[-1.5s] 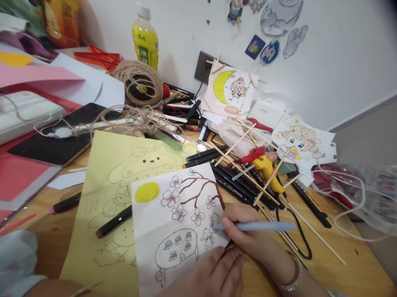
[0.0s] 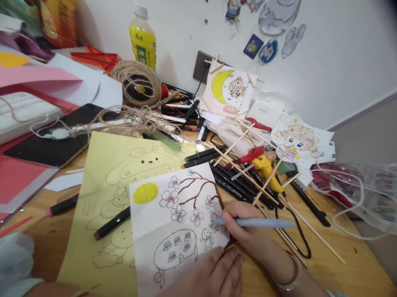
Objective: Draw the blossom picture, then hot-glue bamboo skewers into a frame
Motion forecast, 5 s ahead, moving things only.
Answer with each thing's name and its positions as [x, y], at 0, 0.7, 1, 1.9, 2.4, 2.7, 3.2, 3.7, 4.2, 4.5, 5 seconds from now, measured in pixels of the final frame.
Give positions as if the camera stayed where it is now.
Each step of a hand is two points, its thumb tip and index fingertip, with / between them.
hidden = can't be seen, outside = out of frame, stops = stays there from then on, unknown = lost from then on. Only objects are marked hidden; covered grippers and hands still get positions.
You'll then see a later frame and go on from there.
white paper with blossom drawing: [179, 227] [180, 224] [180, 224] [176, 219] [170, 189] [165, 185] [204, 237] [262, 228] [229, 214] [236, 224] [238, 220]
light blue pen: [255, 223] [279, 213] [260, 213] [258, 196] [256, 191] [257, 191] [251, 197] [305, 197] [263, 200] [320, 228] [273, 245]
right hand: [223, 213]/[226, 230] [251, 194]/[246, 206] [248, 187]/[245, 184] [259, 183]/[258, 171] [255, 180]/[254, 169] [255, 181]/[253, 168] [246, 185]/[239, 173] [286, 182]/[273, 175] [255, 185]/[251, 176] [297, 206]/[274, 194] [238, 245]/[253, 256]

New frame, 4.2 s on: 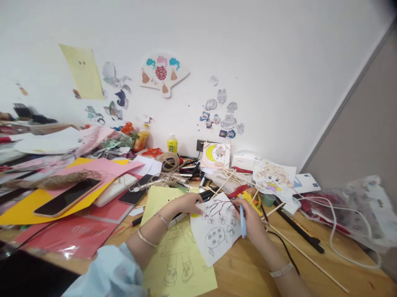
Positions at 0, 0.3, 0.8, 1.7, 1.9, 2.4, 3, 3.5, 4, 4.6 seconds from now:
light blue pen: [243, 219] [264, 225] [246, 246] [249, 249] [248, 249] [249, 248] stops
left hand: [203, 214]/[202, 205] [207, 202]/[202, 204] [216, 255]/[208, 249] [221, 258]/[211, 247] [221, 259]/[211, 247] stops
right hand: [234, 208]/[232, 203] [247, 211]/[240, 209] [224, 248]/[234, 257] [227, 247]/[238, 258] stops

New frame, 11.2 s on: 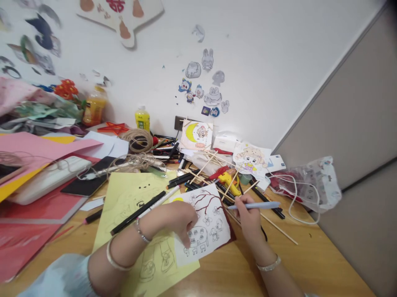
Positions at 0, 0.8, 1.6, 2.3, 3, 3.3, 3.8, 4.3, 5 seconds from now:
white paper with blossom drawing: [201, 223] [198, 228] [204, 234] [206, 221] [210, 212] [210, 217] [210, 222] [209, 227] [209, 228]
light blue pen: [254, 205] [254, 204] [259, 205] [257, 209] [255, 203] [251, 205] [217, 214] [212, 218] [211, 219]
left hand: [186, 250]/[185, 233] [183, 199]/[183, 199] [193, 217]/[187, 215] [197, 200]/[192, 202] [198, 194]/[199, 197] [199, 199]/[195, 201] [192, 216]/[196, 204] [188, 219]/[195, 209] [189, 222]/[194, 210]
right hand: [236, 197]/[239, 209] [238, 194]/[240, 205] [242, 193]/[241, 200] [239, 194]/[239, 195] [242, 194]/[239, 190] [233, 198]/[230, 198] [197, 213]/[201, 218] [195, 218]/[203, 227] [195, 218]/[203, 227]

